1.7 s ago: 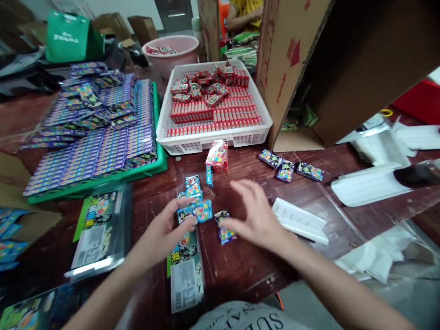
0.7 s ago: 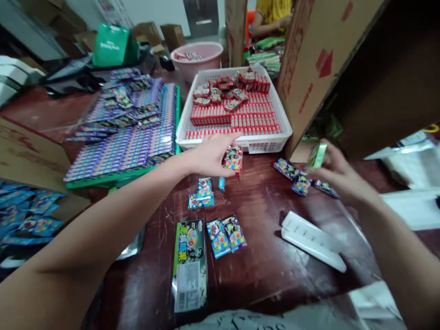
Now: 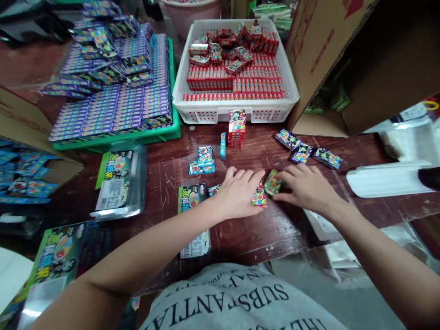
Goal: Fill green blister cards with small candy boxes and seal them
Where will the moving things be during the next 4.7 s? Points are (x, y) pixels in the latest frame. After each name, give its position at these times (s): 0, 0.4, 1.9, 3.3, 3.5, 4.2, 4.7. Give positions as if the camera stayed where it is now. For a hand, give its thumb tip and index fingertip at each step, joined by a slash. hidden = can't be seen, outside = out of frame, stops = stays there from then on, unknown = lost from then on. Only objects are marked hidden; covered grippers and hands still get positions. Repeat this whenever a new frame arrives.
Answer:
green blister card: (194, 223) (194, 223) (187, 229) (198, 215) (200, 217) (205, 219) (216, 208)
blue candy box: (214, 191) (214, 191) (209, 225) hidden hidden hidden hidden
purple candy box: (235, 195) (235, 195) (226, 219) (223, 207) hidden hidden hidden
red candy box: (258, 194) (253, 192) (253, 192) (244, 206) (238, 206) hidden hidden
green candy box: (273, 182) (274, 172) (254, 198) (251, 205) (245, 206) (235, 210) hidden
left hand: (264, 207)/(265, 174) (236, 226)/(246, 187) (199, 247)/(194, 210) (207, 234)/(202, 199) (208, 238)/(207, 203) (211, 238)/(210, 202) (224, 218)/(194, 184)
right hand: (273, 193)/(273, 179) (286, 180)/(271, 166) (222, 241)/(210, 211) (245, 224)/(229, 201) (238, 225)/(223, 202) (246, 219)/(225, 198) (232, 203)/(233, 184)

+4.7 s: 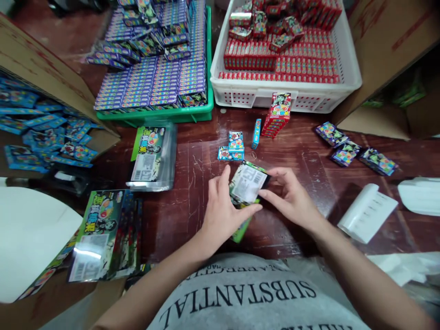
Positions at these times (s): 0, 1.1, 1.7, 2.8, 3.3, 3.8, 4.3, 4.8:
green blister card: (245, 194) (257, 219) (261, 222) (256, 219) (256, 219) (256, 219) (257, 215) (253, 221)
white sticker sheet: (368, 213) (368, 213) (368, 213) (319, 190) (312, 179) (299, 179) stops
left hand: (254, 206)/(227, 166) (251, 182)/(251, 171) (271, 191)/(270, 187) (308, 169)/(302, 170) (313, 162)/(304, 164) (308, 159)/(298, 162) (262, 174)/(262, 168) (246, 191)/(248, 191)
right hand: (267, 192)/(269, 171) (279, 191)/(281, 179) (290, 190)/(284, 190) (344, 172)/(339, 176) (337, 169)/(332, 171) (362, 163)/(357, 156) (361, 165)/(379, 141) (258, 190)/(252, 157)

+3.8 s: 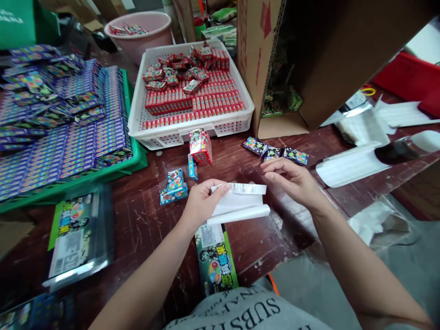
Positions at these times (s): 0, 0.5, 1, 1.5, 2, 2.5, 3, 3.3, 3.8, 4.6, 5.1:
green blister card: (215, 258) (216, 254) (202, 271) (202, 276) (182, 237) (197, 276) (192, 280) (189, 286) (196, 282) outside outside
green blister card: (70, 236) (70, 236) (70, 236) (70, 236) (70, 236) (70, 236) (70, 236) (70, 236) (70, 236) (70, 236) (91, 248)
left hand: (230, 187)/(229, 188) (203, 212)/(204, 203) (182, 243)/(186, 241) (185, 249)/(185, 243) (140, 272)/(117, 250) (181, 266)/(176, 241) (171, 253)/(174, 243) (171, 249)/(173, 249) (178, 259)/(179, 253) outside outside
right hand: (266, 178)/(263, 172) (262, 183)/(267, 159) (187, 241)/(171, 210) (195, 239)/(158, 227) (213, 232)/(229, 199) (199, 248)/(205, 213) (196, 251)/(205, 206) (189, 247)/(200, 199) (195, 258)/(189, 239) outside/(12, 312) (105, 285)/(86, 283)

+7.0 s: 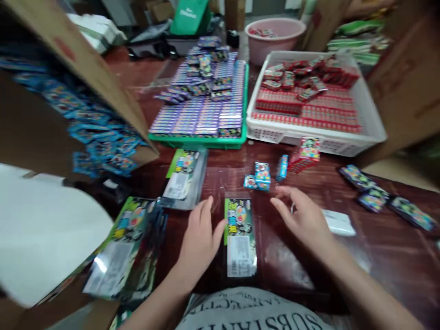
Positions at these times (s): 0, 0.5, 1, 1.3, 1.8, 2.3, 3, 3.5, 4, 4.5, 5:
green blister card: (240, 236) (240, 236) (240, 236) (240, 236) (240, 236) (240, 236) (250, 241) (275, 251) (286, 243) (289, 241) (291, 236)
blue candy box: (262, 172) (268, 166) (301, 250) (296, 244) (303, 259) (295, 246) (309, 279) (316, 281) (314, 258) hidden hidden
purple candy box: (373, 198) (377, 194) (358, 275) (330, 254) (320, 269) (324, 277) (329, 288) (336, 288) (325, 266) (316, 264) (315, 254)
left hand: (225, 219)/(215, 199) (276, 172)/(265, 156) (299, 251)/(306, 235) (303, 262)/(301, 225) (305, 277)/(318, 236) (308, 250)/(282, 226) (226, 254)/(277, 253) (265, 266)/(288, 237) (276, 263)/(293, 229) (280, 262)/(297, 229) (277, 259)/(299, 225)
right hand: (276, 203)/(276, 193) (370, 186)/(387, 174) (363, 248)/(376, 269) (344, 277)/(338, 234) (316, 293)/(326, 240) (313, 291)/(337, 250) (322, 308)/(324, 258) (336, 320)/(330, 260) (322, 277)/(320, 237) (333, 286)/(325, 247) (329, 277)/(327, 239)

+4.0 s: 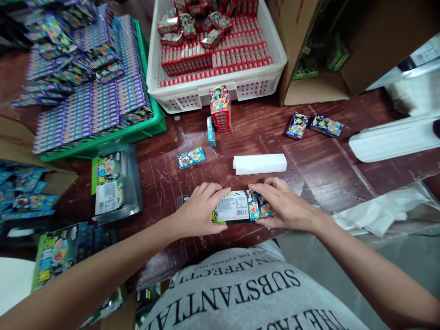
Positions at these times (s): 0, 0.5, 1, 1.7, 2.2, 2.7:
green blister card: (220, 206) (221, 205) (221, 200) (225, 197) (219, 190) (219, 190)
purple candy box: (265, 206) (257, 206) (257, 196) (258, 189) hidden hidden
left hand: (223, 225)/(230, 190) (226, 223)/(233, 188) (222, 222)/(233, 184) (225, 213)/(233, 179) (216, 120)/(207, 68) (226, 111)/(230, 56)
right hand: (259, 218)/(248, 187) (267, 220)/(252, 193) (264, 215)/(254, 185) (257, 216)/(255, 187) (306, 80)/(314, 61) (314, 93)/(312, 91)

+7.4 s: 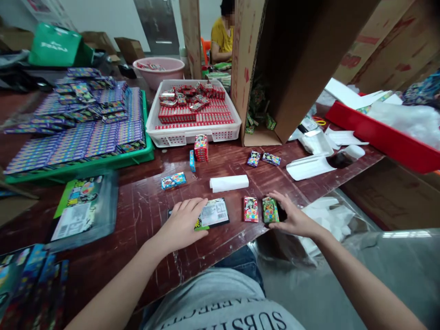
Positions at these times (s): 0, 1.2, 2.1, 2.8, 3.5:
green blister card: (203, 215) (185, 237) (198, 226) (194, 227) (199, 224)
red candy box: (251, 209) (211, 224) hidden hidden hidden
green candy box: (270, 210) (217, 218) hidden hidden hidden
left hand: (205, 228)/(209, 201) (187, 254)/(189, 219) (193, 213)/(188, 193) (183, 199)/(183, 188) (195, 198)/(196, 200)
right hand: (271, 223)/(269, 194) (222, 240)/(207, 207) (211, 201)/(214, 189) (204, 202)/(202, 195) (208, 199)/(206, 199)

